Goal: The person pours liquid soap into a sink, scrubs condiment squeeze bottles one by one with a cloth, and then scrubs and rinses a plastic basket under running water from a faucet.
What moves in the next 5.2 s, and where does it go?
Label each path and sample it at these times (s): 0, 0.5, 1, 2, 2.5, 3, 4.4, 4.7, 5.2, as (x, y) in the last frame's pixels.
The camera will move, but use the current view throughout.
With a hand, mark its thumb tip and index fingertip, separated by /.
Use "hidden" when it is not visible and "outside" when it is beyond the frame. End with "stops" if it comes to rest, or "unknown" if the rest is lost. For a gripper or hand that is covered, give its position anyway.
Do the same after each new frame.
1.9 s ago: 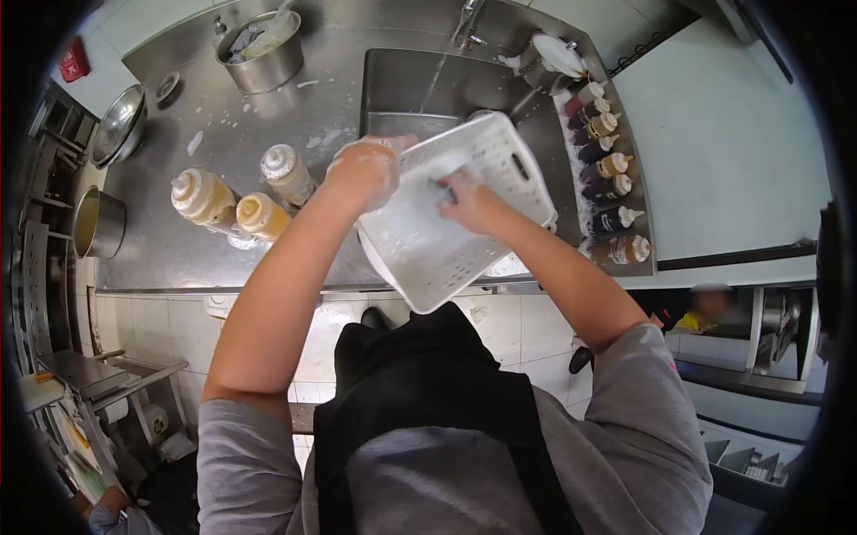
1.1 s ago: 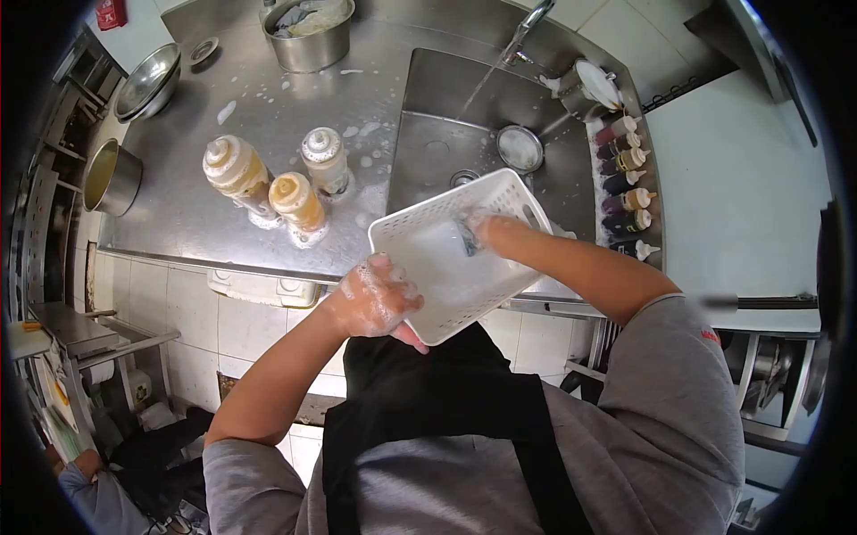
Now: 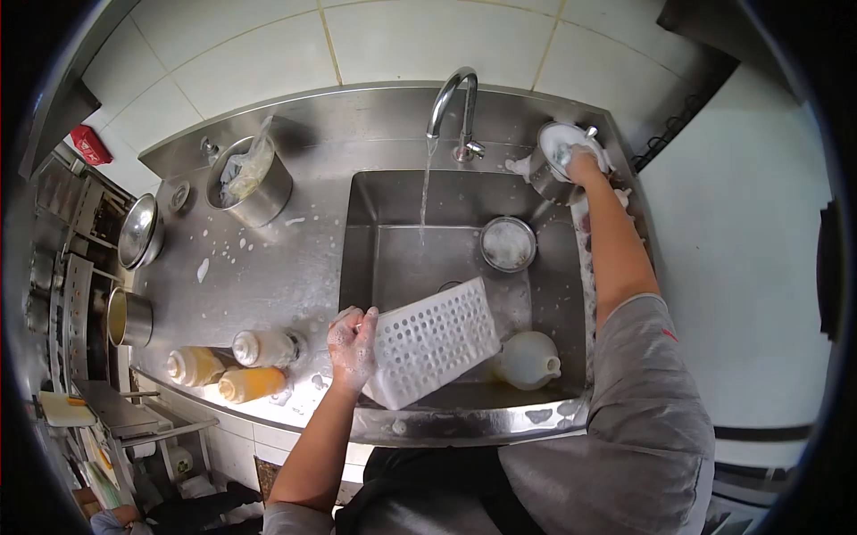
white perforated plastic basket: (426, 342) (451, 267) (439, 305) (448, 311) (462, 330) (466, 315) (468, 340) (472, 340) (419, 311)
soapy blue-grey scrubbing cloth: (568, 155) (456, 240) (483, 288) (465, 351) (508, 276) (464, 299) (523, 272) (492, 269) (469, 289)
left hand: (374, 314)/(363, 335) (383, 253)/(384, 277) (384, 285)/(378, 309) (384, 278)/(398, 312) (391, 273)/(405, 293) (376, 296)/(381, 300) (379, 288)/(391, 314) (435, 302)/(422, 306) (351, 300)/(369, 296)
right hand: (569, 153)/(573, 141) (449, 243)/(456, 222) (459, 298)/(462, 275) (453, 336)/(457, 302) (476, 264)/(477, 266) (451, 303)/(450, 284) (503, 240)/(493, 257) (460, 264)/(456, 259) (473, 272)/(468, 261)

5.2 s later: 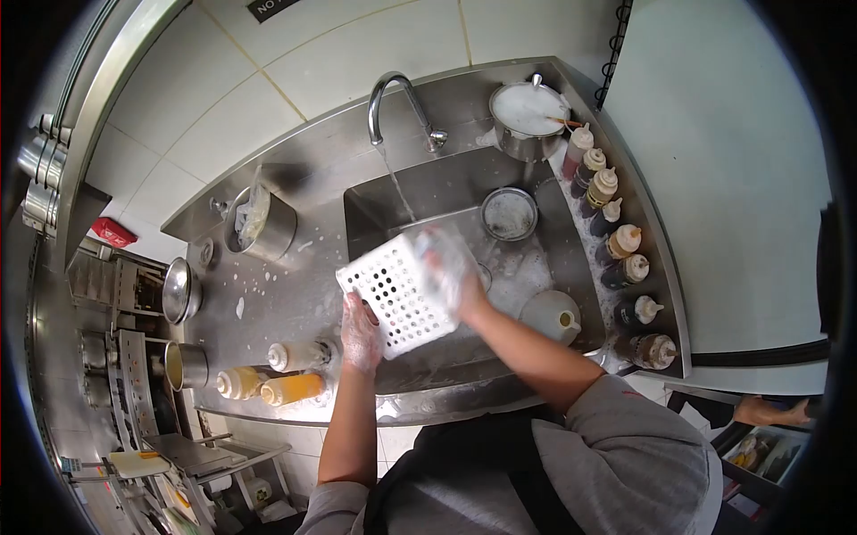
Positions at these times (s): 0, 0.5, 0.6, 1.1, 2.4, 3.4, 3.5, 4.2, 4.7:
white perforated plastic basket: (402, 292) (402, 300) (411, 300) (433, 270) (411, 231) (411, 231) (411, 231) (411, 239) (414, 242)
soapy blue-grey scrubbing cloth: (435, 261) (458, 267) (470, 233) (512, 145) (524, 117) stops
left hand: (346, 296)/(363, 290) (331, 311)/(361, 295) (335, 308)/(365, 293) (354, 284)/(372, 271) (391, 182)/(391, 174) (377, 188)/(393, 192) (370, 169)/(398, 169) (406, 248)/(408, 253) (443, 285)/(443, 275)
right hand: (439, 246)/(438, 238) (454, 246)/(446, 242) (457, 225)/(449, 222) (512, 140)/(511, 130) (363, 180)/(364, 193) (368, 179)/(379, 191) (374, 177)/(378, 180) (412, 240)/(405, 223) (392, 204)/(389, 204)

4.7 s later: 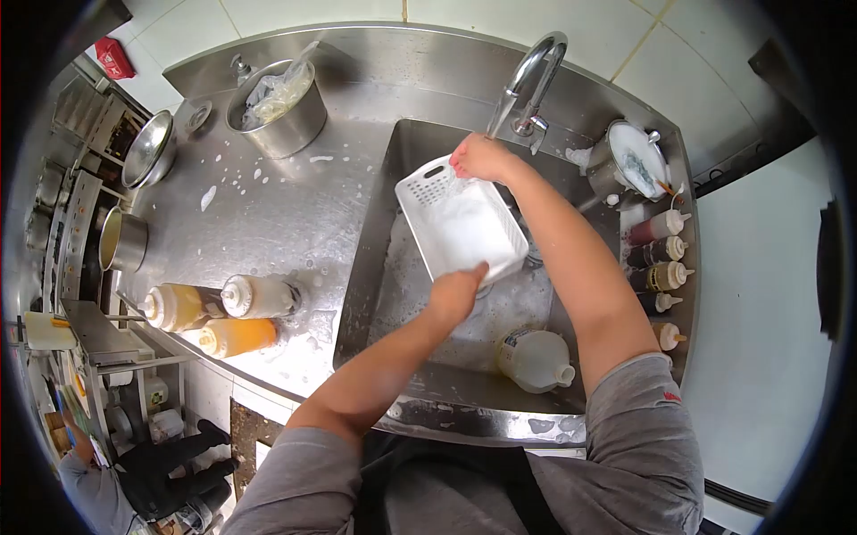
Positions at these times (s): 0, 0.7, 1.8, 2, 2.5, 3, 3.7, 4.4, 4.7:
white perforated plastic basket: (461, 222) (490, 207) (448, 211) (470, 203) (442, 191) (428, 168) (507, 202) (507, 243) (510, 213)
left hand: (470, 286)/(474, 274) (479, 165)/(476, 125) (428, 118)/(431, 121) (466, 122)/(465, 121) (440, 143)/(434, 134) (425, 155)/(435, 111) (512, 145)/(526, 132) (507, 161)/(508, 150) (461, 163)/(462, 141)
right hand: (459, 165)/(453, 164) (516, 167)/(509, 153) (467, 136)/(467, 124) (490, 142)/(482, 122) (478, 126)/(470, 108) (468, 136)/(459, 127) (555, 148)/(546, 140) (543, 155)/(534, 147) (489, 180)/(480, 161)

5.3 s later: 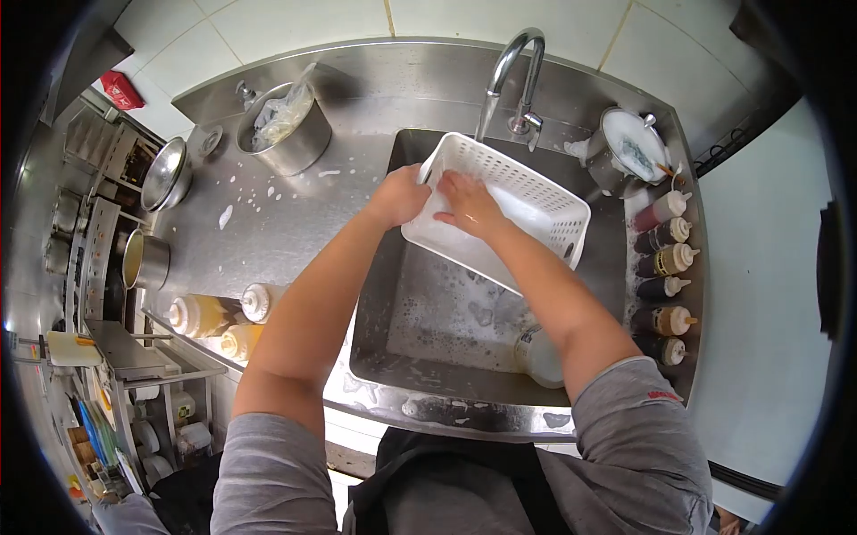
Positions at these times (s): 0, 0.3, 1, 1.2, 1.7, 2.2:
white perforated plastic basket: (495, 214) (483, 199) (465, 176) (453, 192) (415, 160) (496, 249)
left hand: (426, 189)/(427, 177) (417, 190)/(418, 176) (452, 159)/(470, 135) (416, 184)/(426, 142) (380, 225)/(396, 160) (338, 371)/(327, 310)
right hand: (441, 216)/(445, 181) (436, 159)/(431, 159) (490, 140)/(484, 117) (449, 140)/(434, 125) (505, 164)/(499, 155) (571, 273)/(560, 257)

